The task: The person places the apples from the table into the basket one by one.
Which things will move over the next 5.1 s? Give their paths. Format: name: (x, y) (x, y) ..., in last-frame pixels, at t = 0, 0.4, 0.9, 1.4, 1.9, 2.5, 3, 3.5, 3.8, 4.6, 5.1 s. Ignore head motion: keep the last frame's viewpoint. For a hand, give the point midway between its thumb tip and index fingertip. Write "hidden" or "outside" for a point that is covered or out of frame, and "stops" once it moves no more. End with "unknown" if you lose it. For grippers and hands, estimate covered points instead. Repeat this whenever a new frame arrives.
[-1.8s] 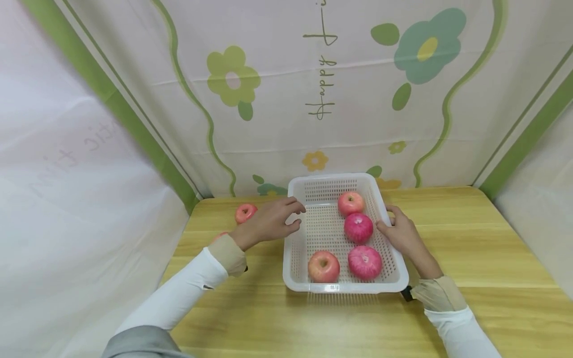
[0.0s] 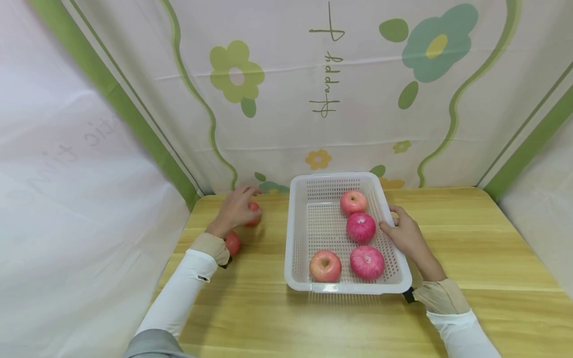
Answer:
red apple: (252, 214) (252, 214) (252, 214) (251, 213) (251, 212) (251, 213) (253, 212) (252, 212) (254, 212) (265, 205) (274, 201)
left hand: (259, 202) (256, 204) (254, 207) (256, 210) (255, 211) (255, 211) (258, 211) (257, 210) (258, 210) (270, 205) (279, 199)

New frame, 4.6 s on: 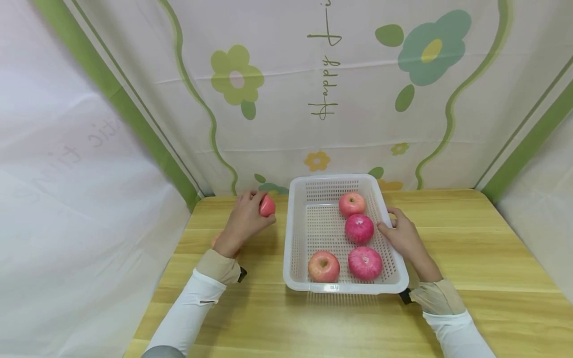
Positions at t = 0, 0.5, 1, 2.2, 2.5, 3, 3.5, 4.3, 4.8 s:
red apple: (264, 206) (273, 201) (286, 198) (310, 199) (315, 202) (318, 209) (319, 212) (320, 218) (320, 223)
left hand: (269, 206) (278, 200) (292, 196) (316, 198) (320, 202) (323, 211) (325, 216) (326, 218) (326, 224)

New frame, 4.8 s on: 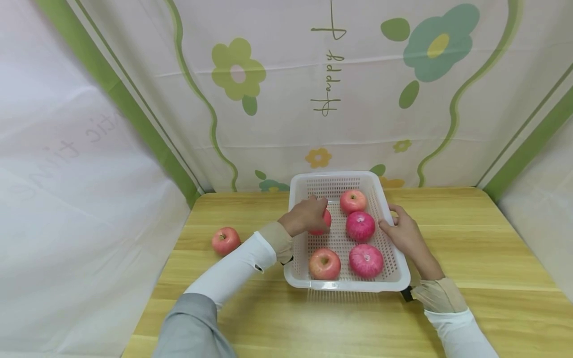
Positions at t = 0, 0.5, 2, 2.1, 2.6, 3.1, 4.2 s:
red apple: (321, 221) (323, 226) (326, 234) stops
left hand: (328, 222) (329, 223) (337, 232) (337, 231) (338, 224) (328, 218) (297, 198)

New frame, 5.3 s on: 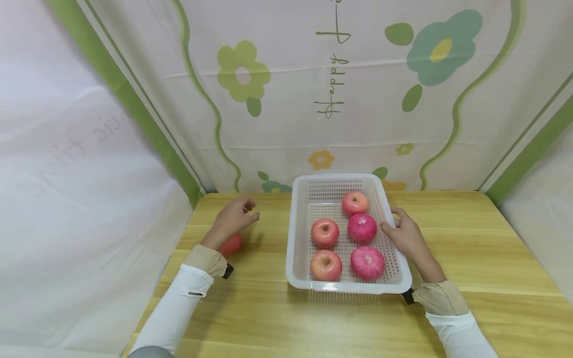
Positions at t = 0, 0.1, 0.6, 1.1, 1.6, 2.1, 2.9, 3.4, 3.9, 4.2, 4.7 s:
red apple: (230, 245) (230, 245) (230, 245) (230, 245) (231, 242) (231, 241) (232, 239) (232, 238) (234, 237) (236, 234) (241, 229)
left hand: (257, 211) (254, 213) (242, 222) (236, 231) (237, 238) (236, 241) (235, 240) (235, 238) (237, 236) (239, 233) (244, 228)

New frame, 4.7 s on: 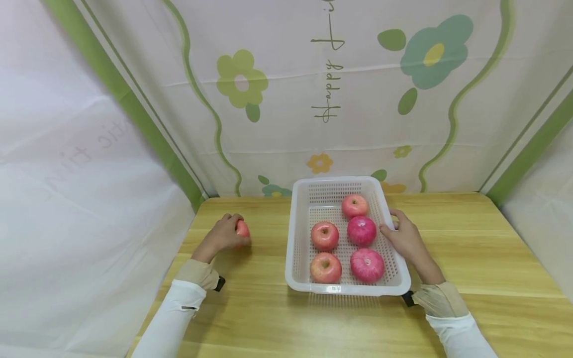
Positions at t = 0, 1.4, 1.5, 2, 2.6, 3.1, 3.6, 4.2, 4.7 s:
red apple: (239, 231) (249, 216) (249, 215) (255, 211) (263, 205) (273, 201) (280, 196) (289, 193) (301, 191)
left hand: (244, 232) (253, 217) (254, 216) (260, 213) (269, 207) (279, 202) (286, 200) (295, 197) (307, 191)

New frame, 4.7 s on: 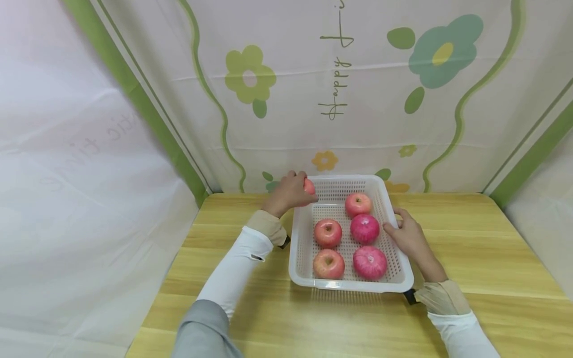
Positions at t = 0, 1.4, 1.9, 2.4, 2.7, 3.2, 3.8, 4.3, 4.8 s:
red apple: (305, 188) (321, 187) (322, 190) (323, 194) (324, 197) (324, 201) (325, 205) stops
left hand: (311, 189) (325, 186) (328, 190) (330, 195) (332, 199) (332, 203) (332, 206) stops

